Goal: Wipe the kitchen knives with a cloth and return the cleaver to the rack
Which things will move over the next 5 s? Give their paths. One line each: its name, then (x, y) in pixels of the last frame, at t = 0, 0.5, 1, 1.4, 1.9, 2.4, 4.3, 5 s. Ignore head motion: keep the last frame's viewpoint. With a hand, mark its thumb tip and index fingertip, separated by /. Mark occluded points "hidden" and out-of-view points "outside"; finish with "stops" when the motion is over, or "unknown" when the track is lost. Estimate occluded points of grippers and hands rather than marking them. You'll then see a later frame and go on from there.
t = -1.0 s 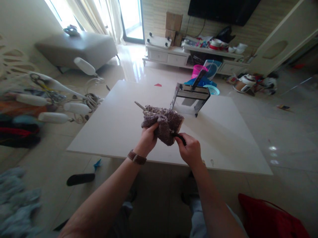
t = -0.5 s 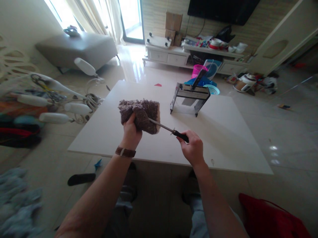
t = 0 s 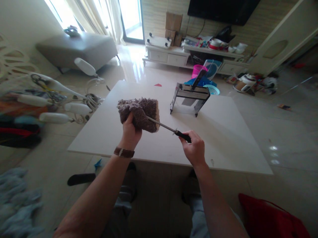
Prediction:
fluffy gray-brown cloth: (146, 117) (152, 120) (164, 126) (157, 122) (139, 114) (142, 116) (141, 116) (164, 128)
black-handled sharpening steel: (166, 127) (164, 127) (173, 133) (166, 129) (166, 129) (167, 128) (165, 130) (173, 135)
right hand: (180, 136)/(181, 136) (175, 136)/(175, 136) (176, 136)/(175, 137) (175, 136)/(176, 140) (176, 137)/(181, 140) (180, 135)/(183, 138) (174, 140)/(175, 139) (175, 139)/(177, 137)

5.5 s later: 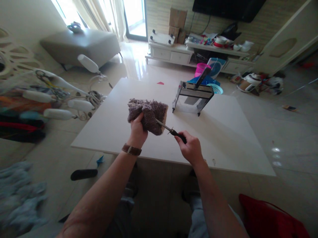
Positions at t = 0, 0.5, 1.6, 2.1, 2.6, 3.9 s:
fluffy gray-brown cloth: (149, 115) (138, 112) (169, 124) (153, 115) (143, 112) hidden
black-handled sharpening steel: (163, 125) (165, 129) (177, 131) (167, 124) (168, 127) (164, 127)
left hand: (145, 110)/(144, 109) (135, 106)/(136, 104) (168, 122)/(166, 118) (149, 111)/(146, 108) (141, 108)/(141, 107) unknown
right hand: (175, 136)/(177, 137) (180, 134)/(180, 143) (177, 136)/(180, 135) (179, 135)/(180, 137) (178, 137)/(182, 139) (174, 138)/(178, 140)

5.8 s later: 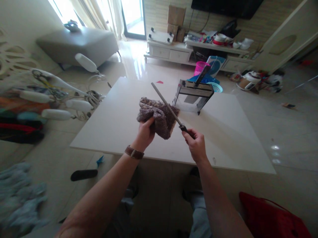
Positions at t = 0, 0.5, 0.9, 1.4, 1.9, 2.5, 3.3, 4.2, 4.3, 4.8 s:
fluffy gray-brown cloth: (158, 117) (166, 123) (143, 112) (152, 113) (162, 118) (137, 111) (162, 120) (168, 123) (168, 124) (150, 116)
black-handled sharpening steel: (174, 115) (175, 130) (167, 127) (178, 115) (171, 126) (180, 115) (171, 126) (178, 131) (178, 133) (168, 125)
left hand: (156, 115)/(154, 111) (166, 119)/(162, 116) (140, 107)/(139, 105) (149, 110)/(149, 107) (160, 116)/(156, 112) (136, 107)/(135, 105) (161, 117)/(157, 114) (168, 124)/(164, 117) (168, 124)/(164, 117) (147, 112)/(144, 110)
right hand: (181, 131)/(182, 135) (176, 134)/(179, 137) (176, 137)/(180, 139) (184, 132)/(186, 135) (177, 135)/(178, 139) (188, 131)/(187, 135) (179, 135)/(182, 136) stops

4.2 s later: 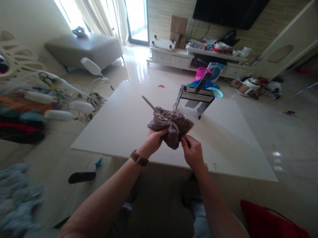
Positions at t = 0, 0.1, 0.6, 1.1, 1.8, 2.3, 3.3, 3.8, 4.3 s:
fluffy gray-brown cloth: (170, 127) (170, 128) (152, 120) (134, 116) (139, 123) (141, 128) (171, 138) (157, 128) (162, 125)
black-handled sharpening steel: (179, 136) (179, 137) (169, 129) (197, 134) (199, 141) (198, 146) (199, 148) stops
left hand: (169, 128)/(166, 120) (170, 128)/(166, 121) (149, 116)/(146, 114) (120, 109)/(128, 104) (124, 115)/(137, 109) (123, 119)/(140, 112) (150, 129)/(163, 125) (139, 120)/(152, 113) (148, 118)/(159, 111)
right hand: (182, 138)/(180, 143) (180, 139)/(179, 142) (182, 139)/(182, 140) (204, 146)/(204, 148) (201, 152)/(202, 153) (203, 162)/(206, 160) (176, 174)/(176, 172) (203, 111)/(204, 110) unknown

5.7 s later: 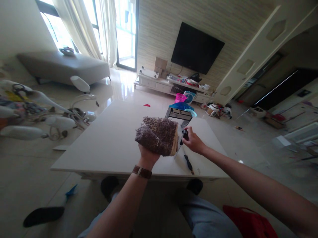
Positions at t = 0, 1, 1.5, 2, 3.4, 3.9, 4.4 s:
fluffy gray-brown cloth: (158, 136) (156, 136) (154, 138) (162, 143) (167, 150) (158, 145) (164, 150)
black-handled steel cleaver: (179, 136) (197, 130) (173, 132) (160, 127) (158, 130) stops
left hand: (143, 130)/(155, 123) (141, 131)/(153, 123) (142, 131)/(152, 127) (162, 136)/(158, 135) (169, 146)/(164, 142) (161, 140)/(158, 137) (166, 144)/(161, 140)
right hand: (183, 139)/(183, 132) (193, 152)/(199, 156) (172, 156)/(174, 157) (167, 160)/(170, 159) (173, 159)/(174, 156) stops

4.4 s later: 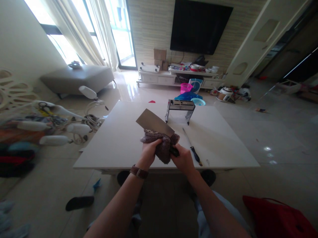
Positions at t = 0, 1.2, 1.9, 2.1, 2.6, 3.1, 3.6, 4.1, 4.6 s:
fluffy gray-brown cloth: (161, 145) (150, 139) (134, 135) (140, 135) (160, 145) (151, 140) (164, 147) (156, 144) (164, 146)
black-handled steel cleaver: (156, 125) (160, 127) (157, 133) (159, 130) (158, 126) (158, 129) (157, 127) stops
left hand: (163, 139)/(158, 135) (151, 134)/(148, 131) (135, 129)/(133, 127) (141, 131)/(139, 128) (160, 137)/(156, 134) (152, 134)/(149, 131) (166, 141)/(162, 138) (157, 136)/(154, 133) (165, 140)/(162, 137)

